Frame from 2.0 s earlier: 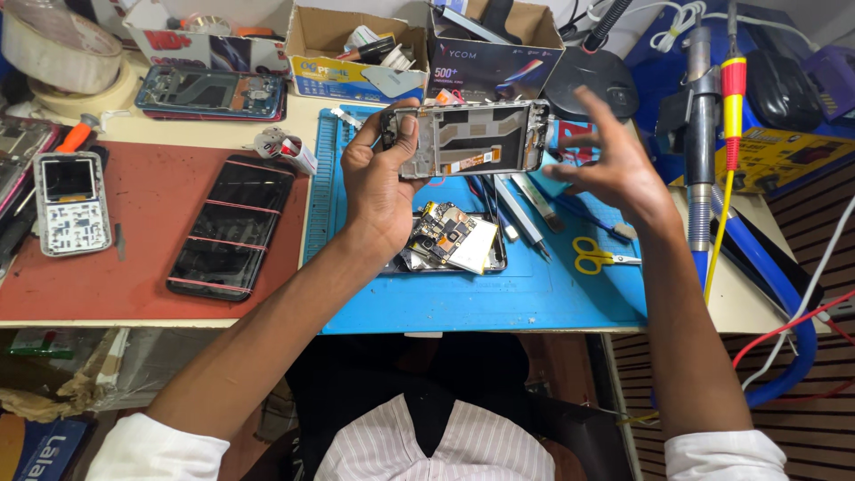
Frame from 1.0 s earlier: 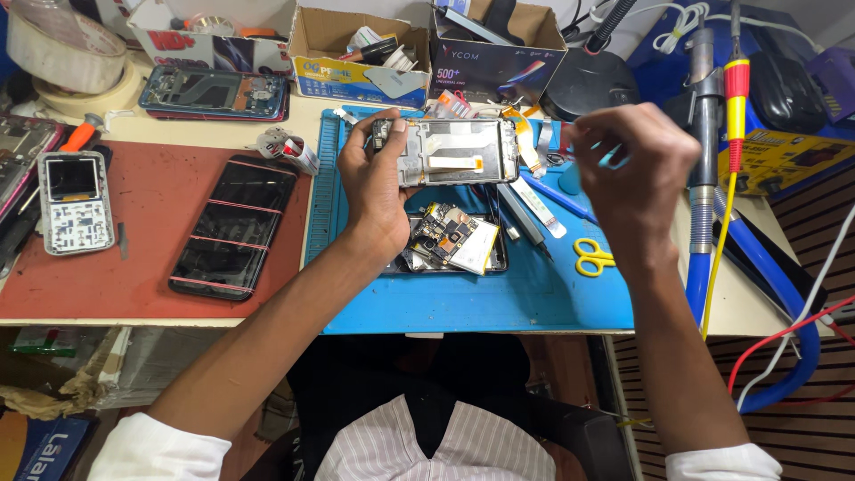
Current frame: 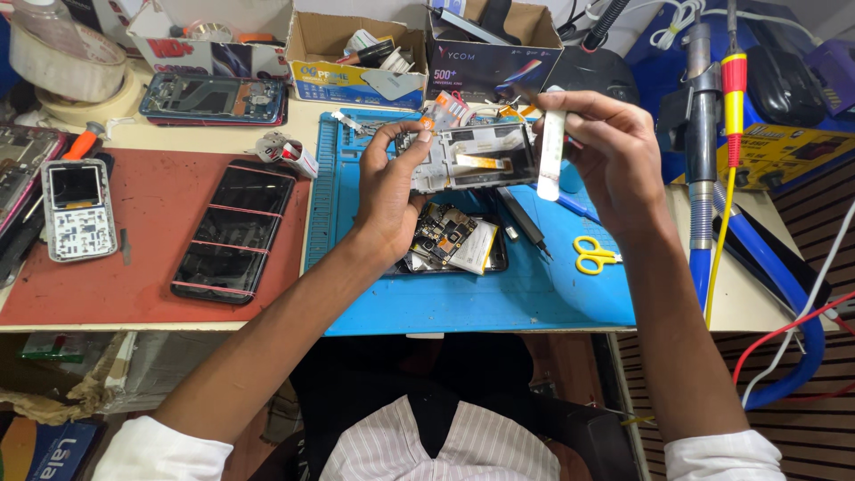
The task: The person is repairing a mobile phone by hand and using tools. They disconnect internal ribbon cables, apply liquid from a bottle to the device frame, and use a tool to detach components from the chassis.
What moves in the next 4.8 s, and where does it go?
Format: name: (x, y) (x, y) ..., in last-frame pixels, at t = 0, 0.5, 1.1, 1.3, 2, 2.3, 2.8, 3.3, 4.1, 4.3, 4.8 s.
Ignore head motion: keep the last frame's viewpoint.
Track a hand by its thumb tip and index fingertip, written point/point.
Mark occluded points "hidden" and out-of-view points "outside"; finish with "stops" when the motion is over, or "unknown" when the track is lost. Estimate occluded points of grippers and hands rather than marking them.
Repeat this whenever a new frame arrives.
grey phone chassis with orange ribbon cable: (466, 156) (474, 160) (471, 163) (471, 167) (437, 140) (434, 136) (445, 122) (481, 127) (505, 122) stops
flat silver pry tool: (552, 150) (599, 139) (633, 120) (643, 115) (544, 195) stops
black tweezers: (491, 204) (491, 204) (491, 204) (491, 204) (491, 204) (516, 183) (564, 144) (585, 139) (604, 151) (607, 151) (593, 139)
left hand: (426, 137)/(417, 131) (424, 136)/(426, 129) (425, 137)/(426, 131) (426, 138)/(427, 133) (401, 128)/(387, 113) (400, 132)/(384, 117) (411, 128)/(394, 112) (442, 141)/(425, 121) (471, 145)/(473, 112) (470, 143)/(474, 111) (476, 152)/(475, 103)
right hand: (570, 125)/(549, 104) (554, 115)/(555, 101) (559, 118)/(574, 115) (578, 107)/(571, 101) (547, 167)/(567, 142) (487, 198)/(512, 146) (544, 129)/(536, 120) (580, 111)/(587, 90) (544, 153)/(564, 136) stops

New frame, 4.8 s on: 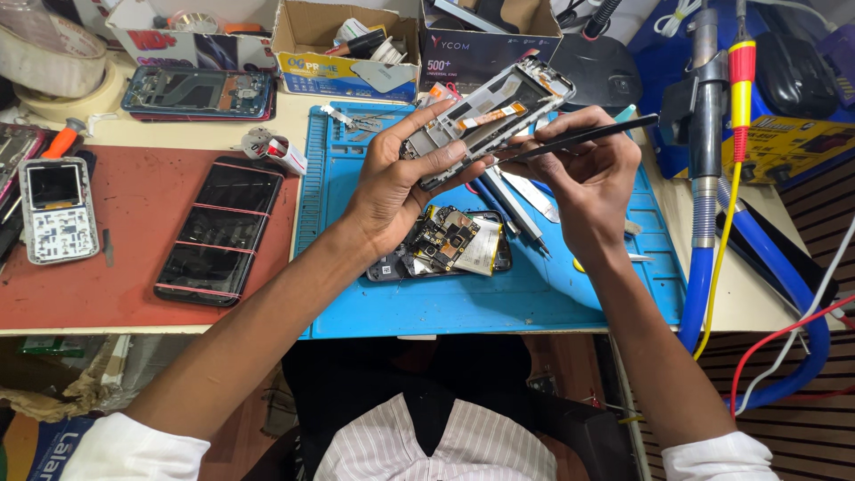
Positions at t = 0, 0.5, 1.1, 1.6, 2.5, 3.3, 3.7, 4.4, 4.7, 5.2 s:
grey phone chassis with orange ribbon cable: (489, 122) (490, 128) (492, 126) (495, 127) (488, 124) (474, 123) (471, 126) (469, 128) (470, 129) (484, 136)
black tweezers: (578, 138) (566, 145) (568, 148) (565, 157) (560, 153) (583, 172) (548, 205) (533, 212) (536, 212) (550, 203)
left hand: (459, 151)/(460, 100) (462, 160)/(464, 105) (463, 162)/(461, 102) (464, 163)/(463, 102) (462, 156)/(458, 98) (449, 148)/(449, 98) (443, 145)/(448, 108) (440, 146)/(447, 114) (440, 148)/(445, 115) (446, 153)/(454, 122)
right hand: (533, 148)/(546, 133) (529, 154)/(542, 139) (529, 154)/(542, 143) (527, 155)/(541, 148) (523, 155)/(535, 145) (553, 155)/(574, 143) (493, 171)/(505, 167) (493, 192)/(497, 185) (497, 193)/(500, 184) (500, 189)/(515, 184)

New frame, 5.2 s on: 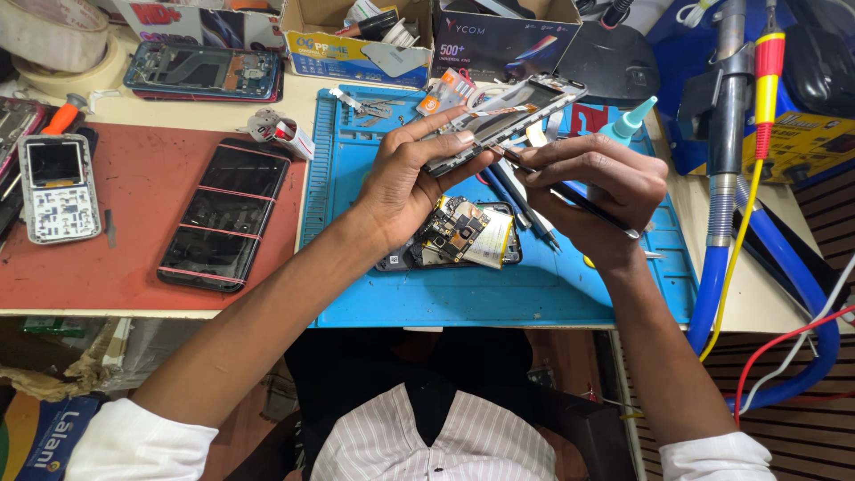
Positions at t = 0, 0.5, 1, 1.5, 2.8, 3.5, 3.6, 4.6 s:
black tweezers: (572, 195) (562, 206) (559, 210) (568, 204) (572, 197) (573, 190) (568, 189) (545, 210)
left hand: (464, 140)/(470, 108) (467, 140)/(479, 115) (470, 141)/(479, 112) (476, 145)/(479, 92) (478, 152)/(476, 91) (485, 163)/(489, 105) (482, 160)/(481, 103) (475, 155)/(468, 85)
right hand: (519, 179)/(535, 174) (516, 189)/(524, 182) (516, 187)/(521, 184) (515, 183)/(529, 180) (518, 180)/(536, 178) (525, 168)/(542, 170) (520, 169)/(537, 169) (498, 166)/(498, 152)

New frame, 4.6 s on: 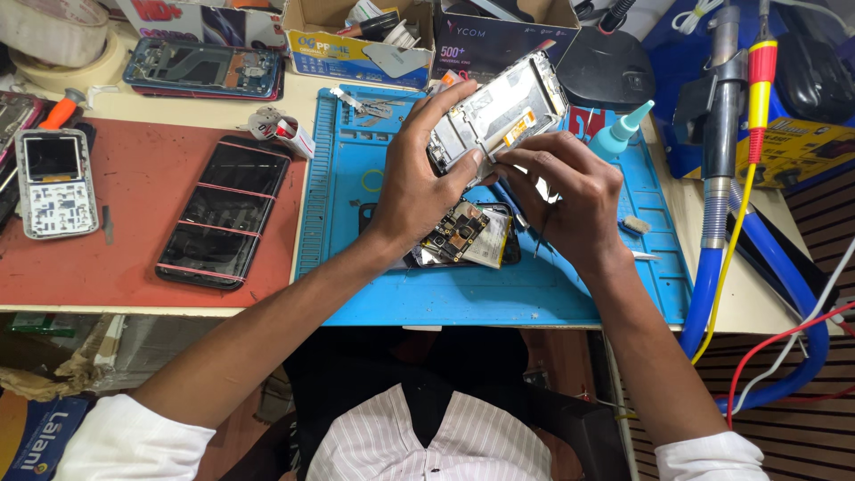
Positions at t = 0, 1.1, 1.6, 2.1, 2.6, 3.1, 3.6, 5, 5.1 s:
grey phone chassis with orange ribbon cable: (498, 118) (505, 126) (501, 138) (483, 135) (442, 106) (439, 104) (381, 78) (457, 131) (457, 131)
black tweezers: (548, 211) (547, 213) (567, 202) (611, 166) (573, 186) (524, 249) (476, 241) (544, 215) (546, 215)
phone circuit board with white battery: (465, 234) (465, 234) (465, 234) (465, 234) (465, 234) (455, 231) (442, 238) (465, 233) (465, 233)
left hand: (478, 155)/(472, 85) (484, 161)/(482, 94) (488, 166)/(489, 99) (467, 157)/(467, 104) (423, 124)/(412, 82) (419, 122)/(408, 81) (371, 104)/(345, 63) (448, 122)/(478, 101) (445, 115)/(481, 103)
right hand: (500, 166)/(502, 152) (506, 167)/(510, 157) (526, 149)/(537, 151) (561, 131)/(546, 130) (513, 165)/(508, 155) (470, 225)/(462, 212) (433, 218)/(420, 204) (499, 159)/(507, 166) (503, 157)/(505, 162)

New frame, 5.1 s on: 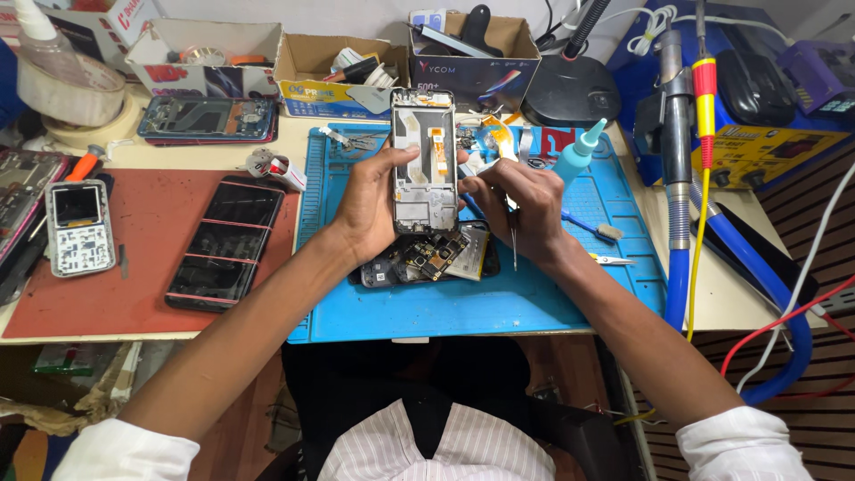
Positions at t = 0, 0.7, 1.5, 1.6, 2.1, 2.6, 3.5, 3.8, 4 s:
grey phone chassis with orange ribbon cable: (425, 160) (435, 170) (473, 154) (464, 173) (457, 182) (456, 182) (461, 194) stops
black tweezers: (513, 230) (557, 198) (531, 209) (530, 209) (525, 206) (512, 203) (496, 214) (494, 214) (492, 227)
left hand: (411, 147)/(446, 134) (412, 156)/(458, 135) (438, 188)/(446, 140) (433, 179)/(443, 140) (420, 173)/(437, 151) (417, 171)/(434, 151) (434, 181)/(448, 159) (442, 185)/(447, 161) (446, 190)/(447, 167)
right hand: (469, 180)/(472, 185) (563, 165)/(535, 163) (486, 179)/(505, 175) (506, 162)/(529, 159) (477, 175)/(487, 169) (470, 180)/(480, 170) (465, 205)/(467, 191) (463, 207)/(465, 195) (461, 211)/(457, 200)

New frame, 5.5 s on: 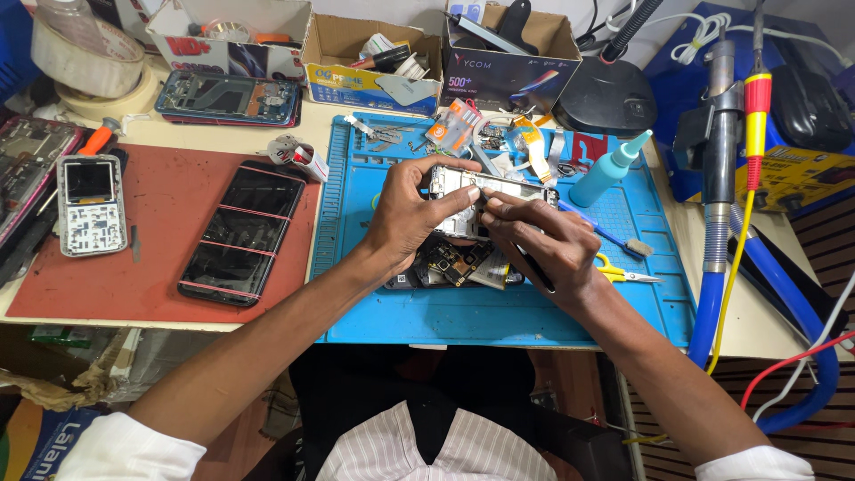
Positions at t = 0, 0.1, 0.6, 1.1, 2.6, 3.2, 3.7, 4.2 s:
black tweezers: (521, 250) (521, 249) (519, 250) (517, 254) (533, 233) (535, 233) (533, 231) (522, 243)
right hand: (488, 221)/(490, 220) (488, 222)/(490, 221) (485, 226)/(489, 223) (486, 228)/(487, 225) (498, 221)/(501, 205) (500, 221)/(504, 209) (498, 221)/(503, 209) (493, 224)/(492, 217)

